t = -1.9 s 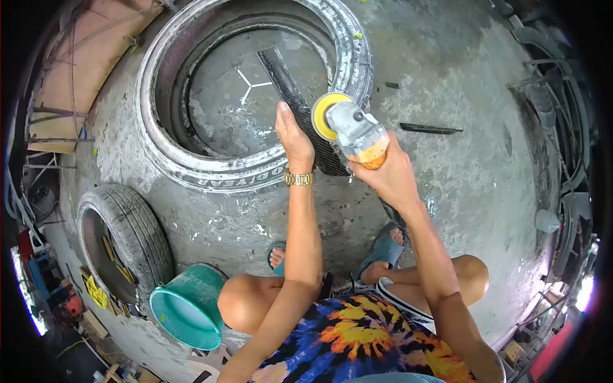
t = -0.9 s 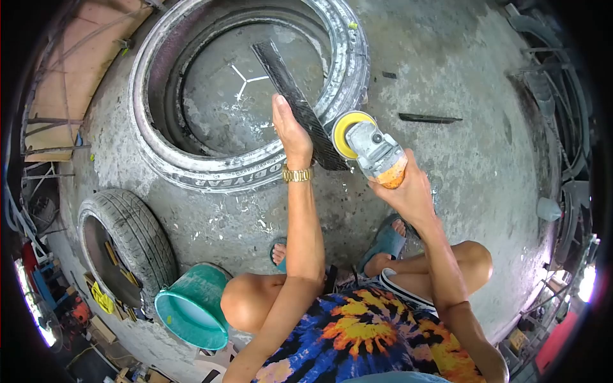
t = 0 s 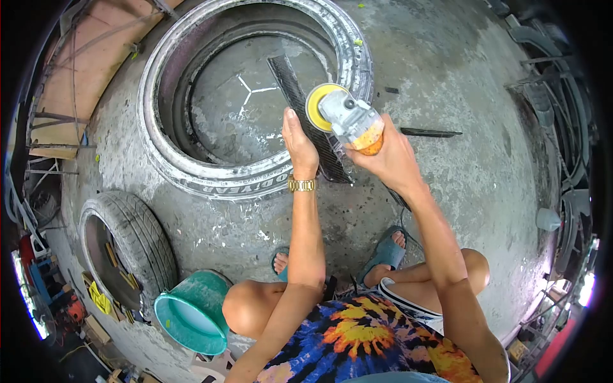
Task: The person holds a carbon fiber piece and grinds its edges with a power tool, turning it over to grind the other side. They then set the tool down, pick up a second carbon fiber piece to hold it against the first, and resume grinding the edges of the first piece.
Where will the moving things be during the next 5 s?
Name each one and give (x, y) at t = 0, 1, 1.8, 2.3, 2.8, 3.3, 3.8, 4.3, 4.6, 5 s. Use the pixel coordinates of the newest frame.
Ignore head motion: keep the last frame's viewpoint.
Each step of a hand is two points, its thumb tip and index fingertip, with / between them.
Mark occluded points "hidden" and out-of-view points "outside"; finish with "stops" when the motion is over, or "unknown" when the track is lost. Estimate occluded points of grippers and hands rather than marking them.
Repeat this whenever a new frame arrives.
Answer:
long black carbon fiber piece: (306, 120) (308, 120) (308, 121) (308, 121) (308, 119) (309, 120) (310, 120) (312, 120) (316, 135) (345, 187)
orange angle grinder with yellow disc: (363, 132) (355, 108) (367, 136) (354, 93) (377, 141) (360, 110) (359, 77) (356, 81) (391, 73) (421, 160)
left hand: (287, 111)/(291, 104) (289, 111)/(293, 107) (287, 113)/(299, 107) (291, 112)/(296, 106) (288, 114)/(299, 108) (290, 115)/(292, 107) (293, 113)/(304, 108) (295, 112)/(302, 107) (291, 127)/(322, 126) (331, 180)/(342, 171)
right hand: (349, 150)/(373, 128) (343, 128)/(365, 106) (353, 154)/(376, 134) (341, 113)/(360, 88) (362, 158)/(384, 138) (344, 128)/(368, 107) (342, 92)/(369, 74) (338, 95)/(365, 75) (372, 93)/(388, 70) (409, 180)/(420, 151)

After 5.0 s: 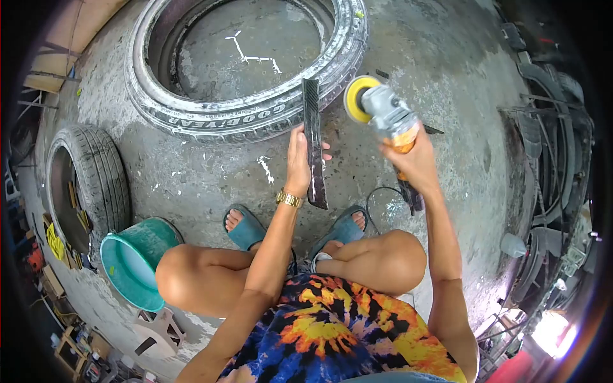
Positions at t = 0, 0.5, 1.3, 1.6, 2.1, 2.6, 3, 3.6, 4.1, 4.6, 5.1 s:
orange angle grinder with yellow disc: (398, 129) (378, 150) (373, 161) (370, 148) (375, 159) (370, 143) (369, 143) (369, 138) (369, 125) (367, 124) (367, 118)
right hand: (382, 145)/(399, 121) (366, 165)/(384, 146) (361, 174)/(380, 153) (358, 165)/(378, 145) (364, 176)/(384, 155) (357, 160)/(378, 139) (357, 161)/(377, 139) (356, 156)/(376, 135) (355, 143)/(375, 122) (353, 140)/(373, 118) (352, 135)/(375, 115)

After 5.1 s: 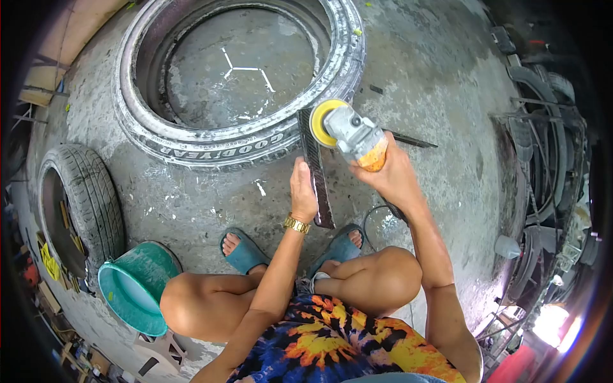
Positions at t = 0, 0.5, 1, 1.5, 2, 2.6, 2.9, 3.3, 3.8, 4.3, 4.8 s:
long black carbon fiber piece: (314, 169) (313, 170) (314, 169) (315, 170) (316, 170) (315, 170) (315, 169) (318, 169) (320, 166) (324, 159) (324, 159)
orange angle grinder with yellow disc: (367, 148) (374, 133) (371, 171) (371, 160) (372, 170) (380, 167) (377, 177) (382, 190) (386, 185) (397, 200) (385, 179)
left hand: (300, 163)/(310, 159) (299, 163)/(310, 159) (299, 161)/(315, 165) (299, 162)/(312, 162) (300, 160)/(313, 168) (296, 160)/(312, 164) (296, 160)/(310, 160) (302, 155)/(311, 152) (306, 151)/(308, 142) (307, 142)/(307, 135) (309, 141)/(310, 132)
right hand: (352, 166)/(375, 144) (357, 149)/(379, 128) (358, 188)/(381, 167) (358, 176)/(380, 156) (360, 186)/(383, 163) (365, 182)/(388, 164) (363, 194)/(384, 173) (369, 206)/(390, 185) (373, 202)/(393, 180) (384, 216)/(401, 195) (372, 196)/(392, 177)

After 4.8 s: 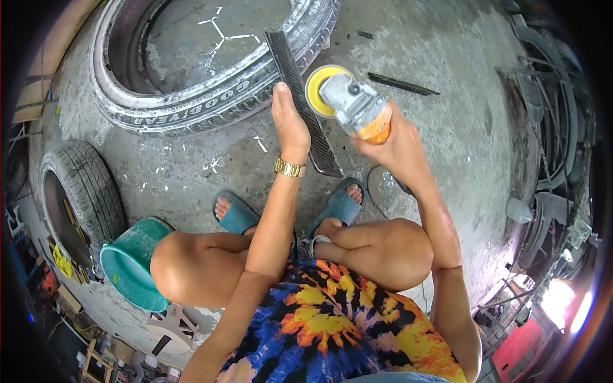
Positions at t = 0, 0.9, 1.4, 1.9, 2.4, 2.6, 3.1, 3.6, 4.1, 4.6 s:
long black carbon fiber piece: (301, 103) (293, 93) stops
orange angle grinder with yellow disc: (370, 119) (378, 149) (377, 140) (385, 150) (373, 136) (371, 134) (369, 128) (362, 112) (352, 83) (367, 114)
left hand: (278, 84)/(284, 78) (270, 77)/(285, 81) (268, 75)/(280, 73) (267, 77)/(284, 75) stops
right hand: (355, 139)/(379, 116) (365, 168)/(384, 141) (365, 164)/(377, 133) (372, 172)/(388, 144) (362, 159)/(380, 131) (361, 156)/(379, 129) (359, 149)/(378, 123) (352, 134)/(374, 109) (342, 109)/(364, 84) (356, 137)/(377, 110)

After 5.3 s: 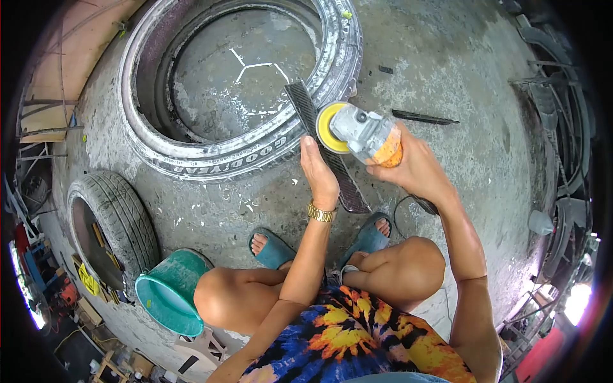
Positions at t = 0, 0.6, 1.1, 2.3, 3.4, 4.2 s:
long black carbon fiber piece: (324, 148) (328, 152) (329, 151) (326, 152) (294, 83) (294, 85)
orange angle grinder with yellow disc: (381, 145) (393, 151) (373, 130) (410, 145) (392, 136) (405, 166)
left hand: (305, 138)/(315, 133) (310, 150)/(319, 142) (310, 152)/(314, 142) (305, 147)/(327, 141) (266, 74)/(268, 70) (265, 72)/(275, 66)
right hand: (371, 169)/(388, 139) (379, 172)/(400, 144) (361, 154)/(381, 127) (401, 147)/(396, 137) (378, 155)/(395, 129) (388, 182)/(409, 162)

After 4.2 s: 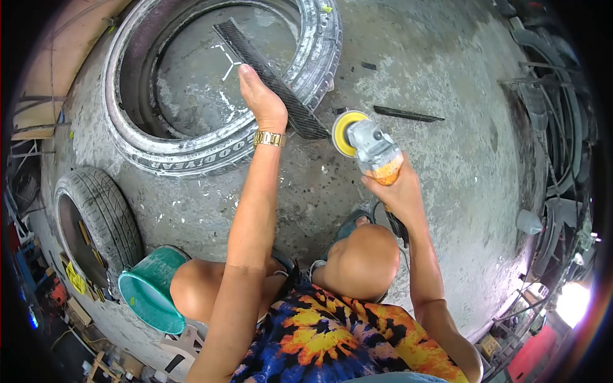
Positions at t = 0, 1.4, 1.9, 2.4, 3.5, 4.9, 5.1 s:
long black carbon fiber piece: (269, 79) (276, 82) (265, 84) (252, 99) (240, 91) (245, 100) (254, 101)
orange angle grinder with yellow disc: (382, 162) (400, 178) (412, 205) (408, 205) (398, 206) stops
left hand: (240, 67)/(252, 61) (238, 66)/(269, 66) (222, 68)/(277, 60) (205, 70)/(254, 57) (194, 79)/(252, 55) (218, 80)/(251, 69) (235, 86)/(258, 72)
right hand: (364, 177)/(386, 158) (382, 193)/(398, 172) (400, 217)/(402, 208) (397, 216)/(400, 207) (387, 216)/(387, 210) stops

